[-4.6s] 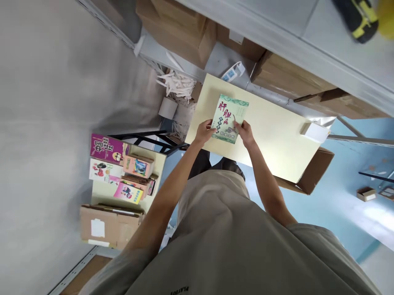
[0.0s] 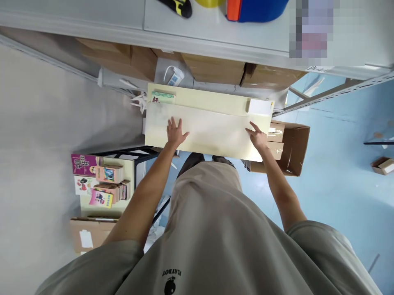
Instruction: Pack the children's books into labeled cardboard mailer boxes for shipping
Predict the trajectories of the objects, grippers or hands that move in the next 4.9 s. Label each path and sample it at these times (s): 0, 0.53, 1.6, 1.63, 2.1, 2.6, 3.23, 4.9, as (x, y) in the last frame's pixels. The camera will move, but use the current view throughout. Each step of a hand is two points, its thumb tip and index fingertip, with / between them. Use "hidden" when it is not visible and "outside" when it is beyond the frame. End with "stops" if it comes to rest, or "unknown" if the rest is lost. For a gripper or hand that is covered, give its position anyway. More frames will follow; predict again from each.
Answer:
green-covered book: (163, 105) (163, 105) hidden hidden (152, 82) (210, 132) (210, 128) (209, 126)
white foam wrapping sheet: (206, 129) (200, 130) (187, 129) (187, 129) (191, 128) (191, 128) (191, 128) (195, 123)
right hand: (253, 133)/(246, 130) (241, 140)/(238, 136) (170, 128)/(174, 135) (170, 128)/(174, 135) (170, 130)/(172, 134) (221, 131)/(218, 132) unknown

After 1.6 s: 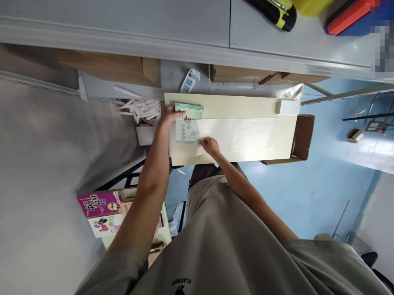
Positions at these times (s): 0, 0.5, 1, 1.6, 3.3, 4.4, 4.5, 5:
green-covered book: hidden (209, 102) (251, 140) (239, 134) (239, 131) (225, 132) (220, 132) (216, 134)
white foam wrapping sheet: (223, 140) (228, 138) (228, 138) (228, 138) (230, 132) (207, 140) (203, 139) (203, 137)
right hand: (199, 140)/(203, 147) (199, 142)/(201, 147) (266, 139)/(253, 137) unknown

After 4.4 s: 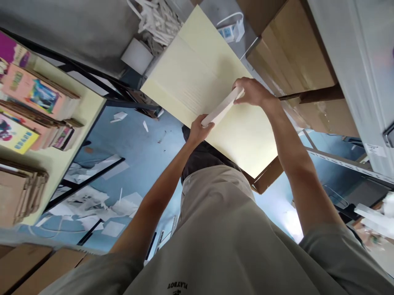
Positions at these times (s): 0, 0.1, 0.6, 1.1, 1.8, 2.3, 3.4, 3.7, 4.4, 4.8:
green-covered book: (222, 108) (217, 104) (210, 106) stops
white foam wrapping sheet: (200, 94) (197, 90) (198, 95) (203, 96) (208, 101) stops
yellow and black utility knife: outside outside outside outside outside (252, 76) (206, 86) (205, 85) (199, 93) (189, 106)
left hand: (213, 123)/(211, 119) (210, 118)/(204, 115) (200, 118)/(193, 124) (189, 100)/(199, 97) outside (189, 90)/(199, 83) (193, 91)/(206, 80) (194, 91)/(207, 80) (198, 94)/(208, 81) (198, 98)/(207, 80)
right hand: (228, 93)/(234, 89) (223, 91)/(229, 85) (212, 96)/(216, 82) (205, 115)/(210, 103) outside (249, 84)/(259, 72) (201, 89)/(213, 83) (201, 87)/(212, 82) (195, 98)/(203, 90) (187, 116)/(194, 104)

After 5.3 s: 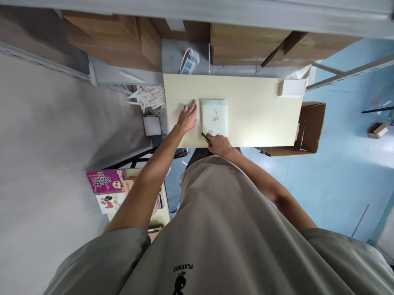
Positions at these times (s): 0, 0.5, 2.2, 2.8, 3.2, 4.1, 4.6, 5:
green-covered book: (214, 118) (214, 118) (232, 120) (236, 114) (275, 102) (265, 93) (265, 104) (263, 112)
white foam wrapping sheet: (213, 120) (213, 120) (232, 121) (236, 114) (275, 101) (267, 90) (270, 102) (266, 110)
yellow and black utility knife: (207, 140) (259, 37) outside stops
left hand: (200, 120)/(198, 103) (227, 81)/(235, 68) (223, 128)/(223, 122) (225, 119)/(221, 114) (258, 106)/(250, 104) (251, 114)/(249, 99) (257, 108)/(245, 87) (253, 116)/(243, 108)
right hand: (211, 145)/(207, 135) (254, 61)/(259, 36) (238, 122)/(239, 125) (237, 113)/(239, 114) (287, 107)/(271, 104) (263, 103)/(247, 101) (286, 97)/(264, 108) (284, 103)/(261, 109)

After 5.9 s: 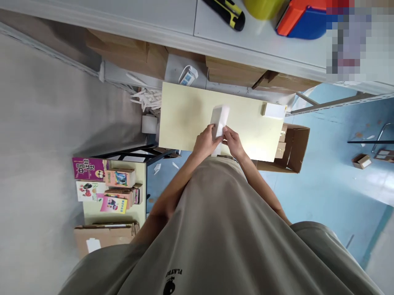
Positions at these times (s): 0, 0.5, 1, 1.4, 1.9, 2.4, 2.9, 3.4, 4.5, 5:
green-covered book: (218, 125) (184, 112) (181, 106) stops
white foam wrapping sheet: (219, 124) (184, 111) stops
brown cardboard mailer box with white label: (103, 240) (103, 240) (103, 240) (103, 240) (103, 240) (103, 240) (108, 246) (109, 246) (81, 280) (55, 289)
left hand: (221, 138)/(217, 126) (187, 117)/(188, 111) (174, 113)/(176, 106) (166, 120)/(168, 115) (150, 190)/(154, 185) (135, 239)/(139, 233) (141, 241)/(127, 237) (142, 245)/(130, 237) (115, 273)/(110, 264) outside

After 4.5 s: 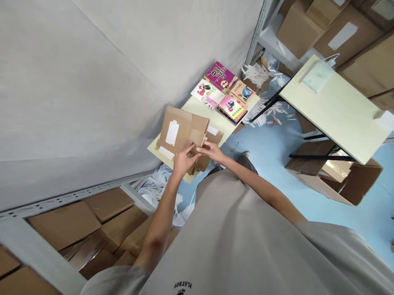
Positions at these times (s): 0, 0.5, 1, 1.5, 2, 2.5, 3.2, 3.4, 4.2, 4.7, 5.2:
brown cardboard mailer box with white label: (182, 135) (191, 113) (317, 108) (356, 110) (372, 97) (376, 86) (382, 95) (386, 94) stops
left hand: (201, 154)/(197, 145) (164, 119)/(144, 108) (287, 105)/(281, 101) (324, 94)/(324, 92) (339, 87)/(340, 90) (364, 72)/(349, 78) (359, 87)/(347, 87) (355, 94)/(354, 88) (361, 89)/(365, 84) (365, 88)/(357, 90) (366, 86)/(355, 89)
right hand: (196, 149)/(195, 145) (239, 130)/(228, 127) (357, 125)/(350, 120) (375, 127)/(371, 131) (386, 112)/(371, 117) outside/(385, 98) outside/(391, 108) outside outside outside/(393, 105) outside/(387, 108)

